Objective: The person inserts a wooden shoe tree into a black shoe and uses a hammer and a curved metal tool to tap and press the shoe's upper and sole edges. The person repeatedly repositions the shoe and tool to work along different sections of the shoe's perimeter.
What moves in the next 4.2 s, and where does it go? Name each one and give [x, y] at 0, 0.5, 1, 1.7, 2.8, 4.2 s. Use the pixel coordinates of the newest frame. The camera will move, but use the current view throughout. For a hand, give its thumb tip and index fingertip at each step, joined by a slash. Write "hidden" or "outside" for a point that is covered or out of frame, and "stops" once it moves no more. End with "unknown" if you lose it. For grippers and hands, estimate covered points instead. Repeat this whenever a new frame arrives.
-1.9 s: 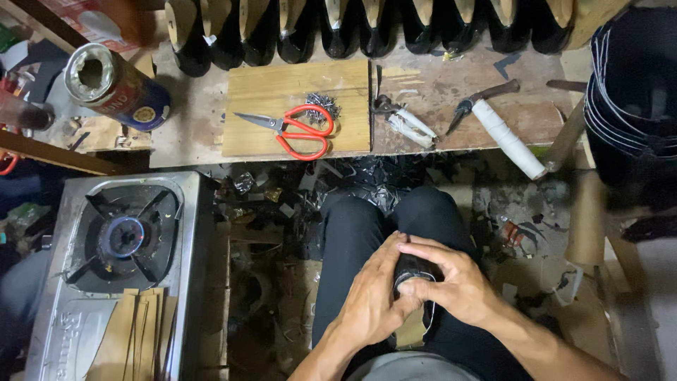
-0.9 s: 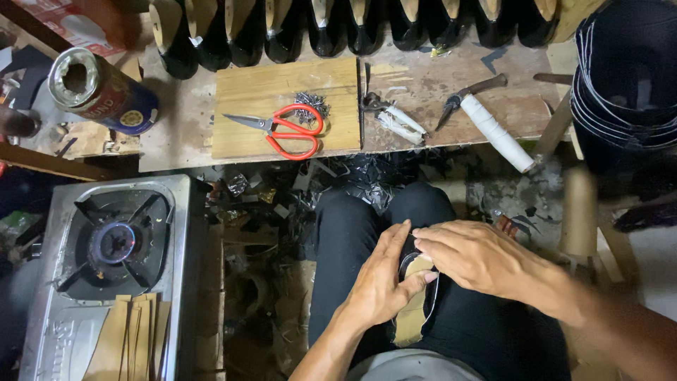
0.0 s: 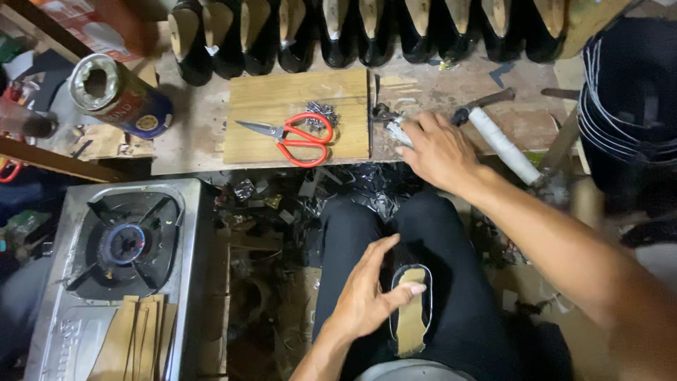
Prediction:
black shoe on a wooden last: [409, 303] [398, 301] [423, 300] [438, 300] [427, 283] [422, 294]
metal pincers with white-wrapped handles: [396, 127] [412, 115] [474, 318] [502, 304] [469, 290] [468, 311]
left hand: [419, 291]/[391, 236] [405, 292]/[371, 237] [434, 302]/[402, 243] [450, 305]/[415, 246] [435, 283]/[409, 231] [415, 294]/[405, 247]
right hand: [397, 152]/[401, 126] [426, 122]/[421, 92] [492, 339]/[466, 325] [494, 315]/[510, 331] [467, 300]/[474, 305] [467, 311]/[445, 306]

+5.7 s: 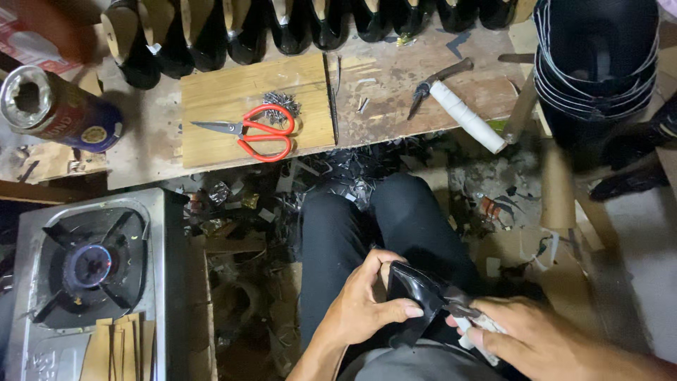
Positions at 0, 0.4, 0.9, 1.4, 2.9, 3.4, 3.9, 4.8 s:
black shoe on a wooden last: [415, 300] [410, 305] [434, 341] [426, 336] [390, 275] [392, 267] [423, 261] [390, 240]
metal pincers with white-wrapped handles: [470, 319] [464, 327] [483, 360] hidden [441, 280] [436, 283] [457, 270] [455, 244]
left hand: [420, 311]/[404, 267] [416, 325]/[403, 276] [439, 379]/[418, 311] [427, 378]/[403, 322] [391, 282]/[383, 231] [398, 275]/[382, 221] [427, 281]/[415, 215] [388, 296]/[362, 239]
right hand: [471, 334]/[456, 326] [458, 336]/[449, 316] [487, 366]/[479, 347] [501, 361]/[489, 342] [447, 285]/[429, 291] [431, 290]/[419, 289] [466, 287]/[452, 255] [473, 257]/[447, 228]

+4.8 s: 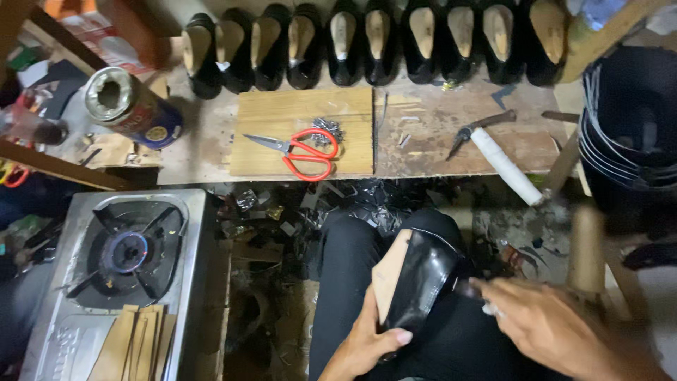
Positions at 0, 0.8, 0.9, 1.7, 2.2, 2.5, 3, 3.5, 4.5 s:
black shoe on a wooden last: [415, 282] [65, 226] [46, 208] [373, 245] [400, 238] [403, 247] [403, 245] [408, 244] [411, 244]
metal pincers with white-wrapped handles: [481, 297] [441, 277] [442, 276] [440, 297] [403, 289] [399, 287] [397, 283] [405, 277] [440, 274]
left hand: [407, 339]/[385, 275] [123, 244]/[54, 246] [112, 229]/[21, 238] [345, 293]/[330, 249] [363, 269]/[365, 246] [367, 281]/[368, 256] [374, 261]/[378, 241] [388, 262]/[392, 237] [399, 264]/[406, 233]
right hand: [499, 314]/[474, 280] [433, 279]/[430, 262] [432, 277]/[430, 261] [428, 311]/[434, 314] [403, 294]/[394, 284] [414, 306]/[401, 269] [415, 300]/[406, 268] [421, 293]/[415, 265] [437, 281]/[432, 279]

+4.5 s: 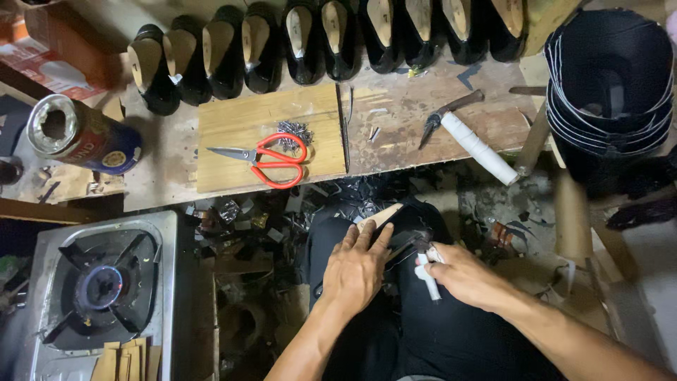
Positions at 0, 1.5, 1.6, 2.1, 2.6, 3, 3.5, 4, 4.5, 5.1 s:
black shoe on a wooden last: [394, 235] [387, 244] [385, 240] [384, 241] [386, 237] [387, 242] [414, 224] [392, 243] [394, 245] [401, 241]
metal pincers with white-wrapped handles: [427, 260] [420, 260] [415, 262] [398, 278] [386, 277] [391, 294] [429, 313] [401, 292] stops
left hand: [384, 256]/[387, 224] [364, 252]/[366, 231] [360, 253]/[359, 236] [361, 277]/[356, 232] [363, 275]/[356, 231] [363, 261]/[361, 228] [412, 227]/[405, 182] [354, 287]/[357, 251] [359, 292]/[368, 252] [377, 270]/[382, 238]
right hand: [425, 268]/[420, 267] [417, 267]/[429, 272] [416, 273]/[427, 280] [395, 280]/[406, 278] [384, 284]/[397, 281] [388, 299]/[402, 300] [419, 319]/[413, 325] [404, 301]/[404, 295] [408, 307]/[407, 277] [402, 301]/[390, 290]

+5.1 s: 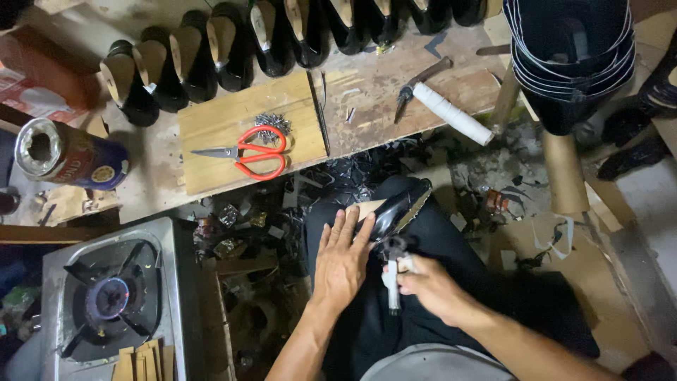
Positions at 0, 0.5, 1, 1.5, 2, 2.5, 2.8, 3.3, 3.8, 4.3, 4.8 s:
black shoe on a wooden last: [389, 215] [387, 214] [390, 210] [392, 208] [391, 203] [376, 214] [381, 212] [381, 212] [386, 213] [378, 227] [374, 230]
metal pincers with white-wrapped handles: [397, 268] [415, 243] [407, 242] [406, 234] [421, 222] [412, 222] [397, 245] [442, 207] [457, 218] [431, 175] [317, 113]
left hand: [370, 246]/[370, 215] [368, 250]/[369, 216] [384, 227]/[378, 197] [383, 230]/[375, 189] [380, 226]/[375, 187] [330, 244]/[329, 224] [332, 241]/[335, 220] [330, 240]/[335, 216] [346, 255]/[343, 224] [343, 262]/[327, 221] [349, 270]/[326, 226]
right hand: [399, 273]/[388, 266] [420, 255]/[407, 231] [421, 256]/[415, 229] [409, 243]/[422, 240] [413, 229]/[421, 230] [412, 233]/[425, 238] [393, 254]/[396, 246] [437, 216]/[443, 230] [464, 229]/[450, 214] [436, 185]/[430, 177] [329, 121]/[318, 114]

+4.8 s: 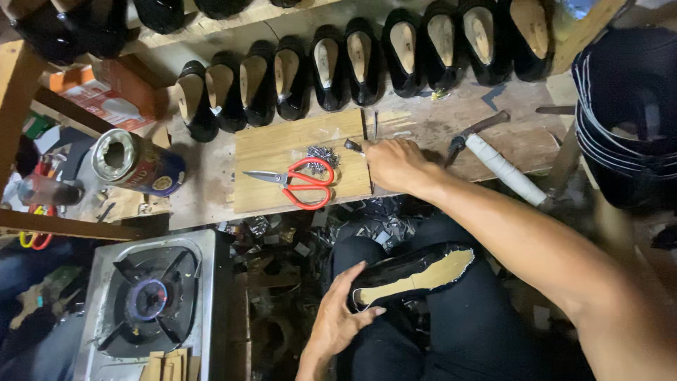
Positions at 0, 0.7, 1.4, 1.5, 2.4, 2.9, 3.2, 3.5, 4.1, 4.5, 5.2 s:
black shoe on a wooden last: [410, 276] [410, 338] [421, 323] [427, 325] [453, 337] [456, 344] [457, 343] [462, 345] [456, 346] [461, 348] [452, 343]
metal pincers with white-wrapped handles: [366, 151] [364, 159] [415, 176] [438, 223] [467, 315] [471, 305] [473, 322] [469, 321] [466, 328] [474, 321] [468, 331]
left hand: [381, 313]/[362, 264] [386, 347]/[377, 295] [388, 288]/[389, 258] [386, 271]/[400, 256] [443, 285]/[440, 257] [450, 304]/[447, 261] [446, 296]/[449, 272] [450, 295]/[451, 273] [447, 296]/[451, 281] [448, 294]/[451, 280] [413, 269]/[428, 275]
right hand: [377, 161]/[366, 151] [376, 166]/[369, 164] [406, 192]/[402, 188] [432, 236]/[428, 233] [473, 324]/[461, 282] [500, 334]/[474, 283] [478, 334]/[474, 292] [483, 344]/[476, 294] [474, 348]/[471, 297] [471, 335]/[479, 331] [468, 340]/[476, 343]

